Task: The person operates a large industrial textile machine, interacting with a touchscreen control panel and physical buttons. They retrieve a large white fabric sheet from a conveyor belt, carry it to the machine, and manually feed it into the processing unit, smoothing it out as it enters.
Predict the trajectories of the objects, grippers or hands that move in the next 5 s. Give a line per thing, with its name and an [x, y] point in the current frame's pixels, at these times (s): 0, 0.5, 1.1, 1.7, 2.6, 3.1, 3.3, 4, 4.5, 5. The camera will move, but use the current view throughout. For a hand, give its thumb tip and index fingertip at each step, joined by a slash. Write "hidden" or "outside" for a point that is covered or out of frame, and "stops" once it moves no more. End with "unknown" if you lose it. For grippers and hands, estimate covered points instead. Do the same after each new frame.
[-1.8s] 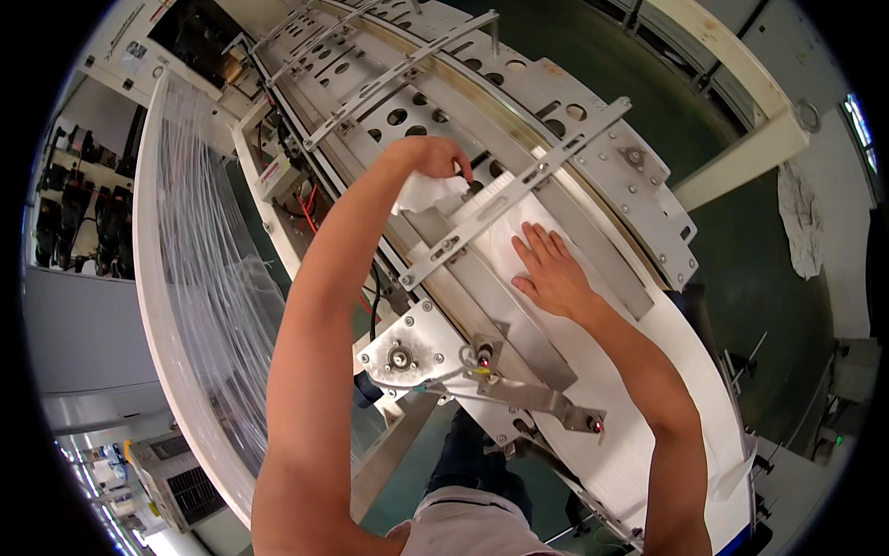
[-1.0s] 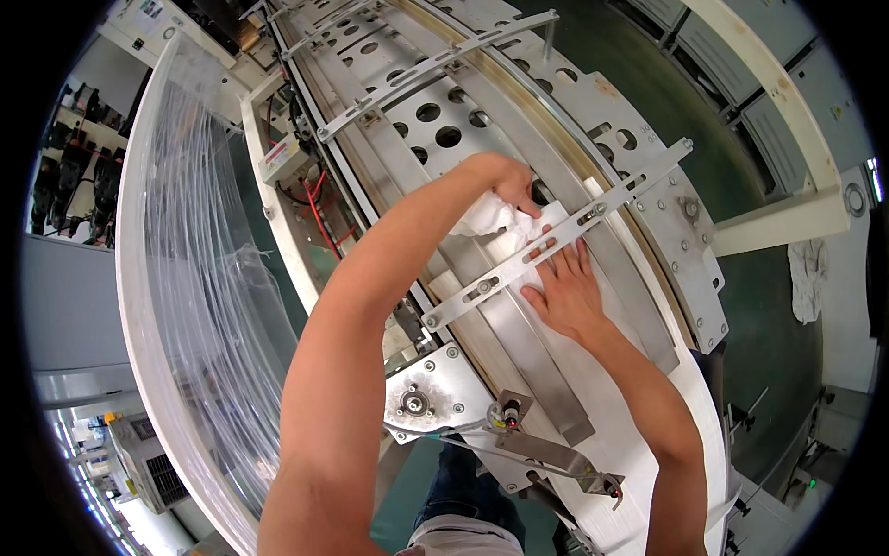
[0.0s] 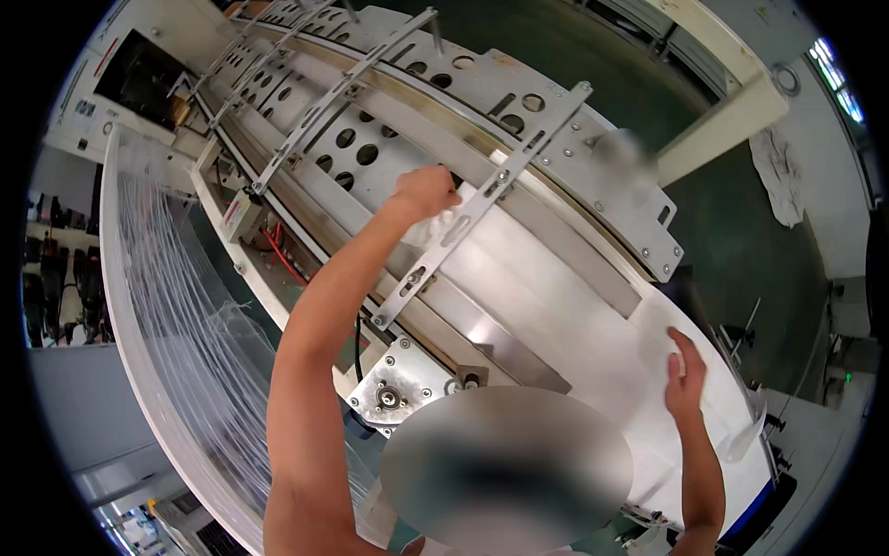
long white fabric strip: [611, 354] [599, 367] [592, 368] [590, 362] [634, 362] [632, 366] [628, 362] [658, 392] [659, 380] [657, 374]
crumpled white fabric wad: [432, 227] [388, 214] [348, 203] [338, 192] [305, 223] [621, 440] [613, 432] hidden hidden [608, 418]
left hand: [454, 201]/[448, 198] [426, 183]/[420, 182] [411, 169]/[401, 171] [400, 155]/[390, 160] [392, 117]/[382, 105] [649, 428]/[666, 402] [644, 418]/[657, 392] [635, 411]/[654, 385] stops
right hand: [671, 356]/[672, 333] [701, 444]/[708, 430] [708, 468]/[713, 457] [733, 470]/[740, 468] [746, 453]/[741, 452] [744, 435]/[748, 423] [747, 433]/[748, 424] [729, 475]/[732, 470] [746, 449]/[752, 442] [733, 448]/[727, 453]

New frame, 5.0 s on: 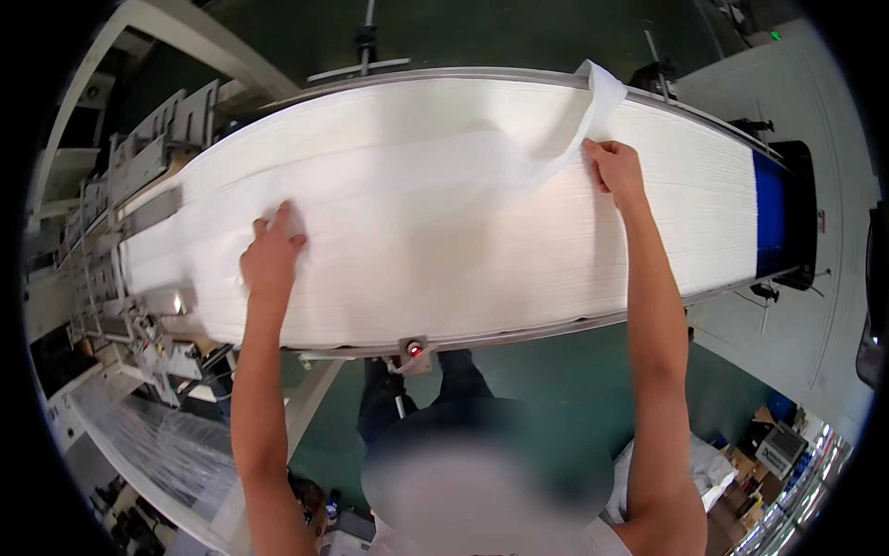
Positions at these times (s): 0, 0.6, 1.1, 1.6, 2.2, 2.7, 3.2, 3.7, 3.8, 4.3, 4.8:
long white fabric strip: [417, 167] [383, 182] [389, 176] [380, 180] [364, 190] [392, 178] [406, 168] [409, 184] [409, 178] [428, 210] [446, 216]
crumpled white fabric wad: [244, 282] [263, 280] [274, 269] [260, 278] [259, 275] [255, 279] [254, 275] [247, 279] [248, 276] [276, 273] [316, 268]
left hand: [300, 241]/[284, 205] [313, 231]/[296, 198] [317, 229]/[299, 199] [309, 231]/[296, 203] [310, 234]/[294, 203] [307, 237]/[291, 205] [307, 235]/[291, 202] [302, 236]/[286, 202] [302, 235]/[288, 201] [442, 177]/[443, 163] [512, 202]/[513, 197]
right hand: [592, 143]/[594, 157] [570, 126]/[566, 141] [621, 95]/[608, 92] [542, 114]/[533, 116] [558, 59]/[533, 54] [573, 167]/[550, 154] [610, 160]/[594, 151] [634, 196]/[617, 175] [633, 187]/[619, 166] [599, 222]/[605, 188] [596, 225]/[613, 193]

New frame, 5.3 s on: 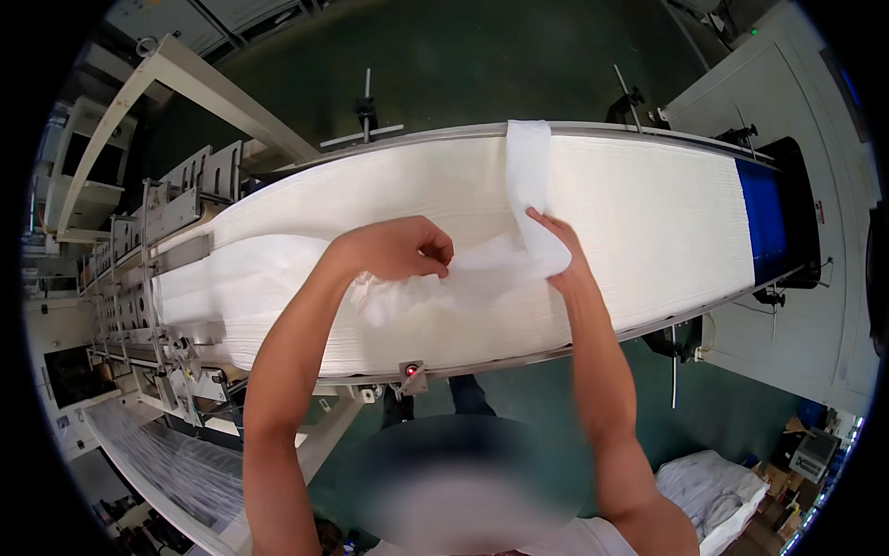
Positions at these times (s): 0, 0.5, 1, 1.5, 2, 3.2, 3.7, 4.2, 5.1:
long white fabric strip: [417, 289] [457, 271] [418, 292] [459, 253] [445, 236] [462, 205] [463, 198] [463, 281] [392, 271]
crumpled white fabric wad: [375, 299] [452, 260] [309, 308] [331, 303] [334, 274] [335, 253] [335, 256] hidden hidden
left hand: [439, 275]/[441, 272] [530, 234]/[502, 225] [327, 269]/[329, 239] [348, 266]/[344, 242] [346, 231]/[339, 224] [335, 220]/[331, 216] [325, 230]/[321, 226] [326, 306]/[335, 295] [327, 284]/[328, 278]
right hand: [534, 212]/[520, 218] [574, 286]/[573, 296] [719, 191]/[722, 200] [711, 202]/[710, 181] [599, 243]/[603, 221] [642, 179]/[642, 171] [670, 196]/[671, 187] [664, 281]/[653, 269] [691, 249]/[689, 243]

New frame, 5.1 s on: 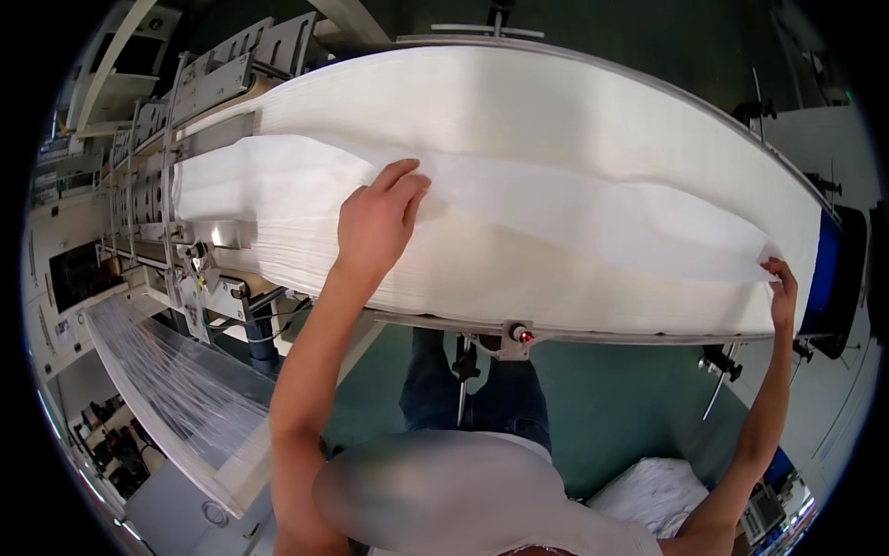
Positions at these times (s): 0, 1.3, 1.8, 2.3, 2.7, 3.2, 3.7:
long white fabric strip: [493, 195] [500, 148] [510, 146] [506, 149] [482, 154] [405, 140] [316, 149]
crumpled white fabric wad: hidden [396, 177] hidden hidden hidden [171, 254] [178, 197]
left hand: [417, 194]/[420, 186] [469, 155]/[464, 128] [477, 149]/[487, 141] [476, 154]/[488, 142] [434, 156]/[444, 137] [158, 241]/[161, 235] [174, 185]/[172, 179]
right hand: [771, 280]/[771, 274] [536, 127]/[533, 115] [553, 146]/[546, 145] [544, 156]/[536, 145] [535, 134]/[537, 125] [563, 107]/[570, 111] [589, 116]/[593, 118]

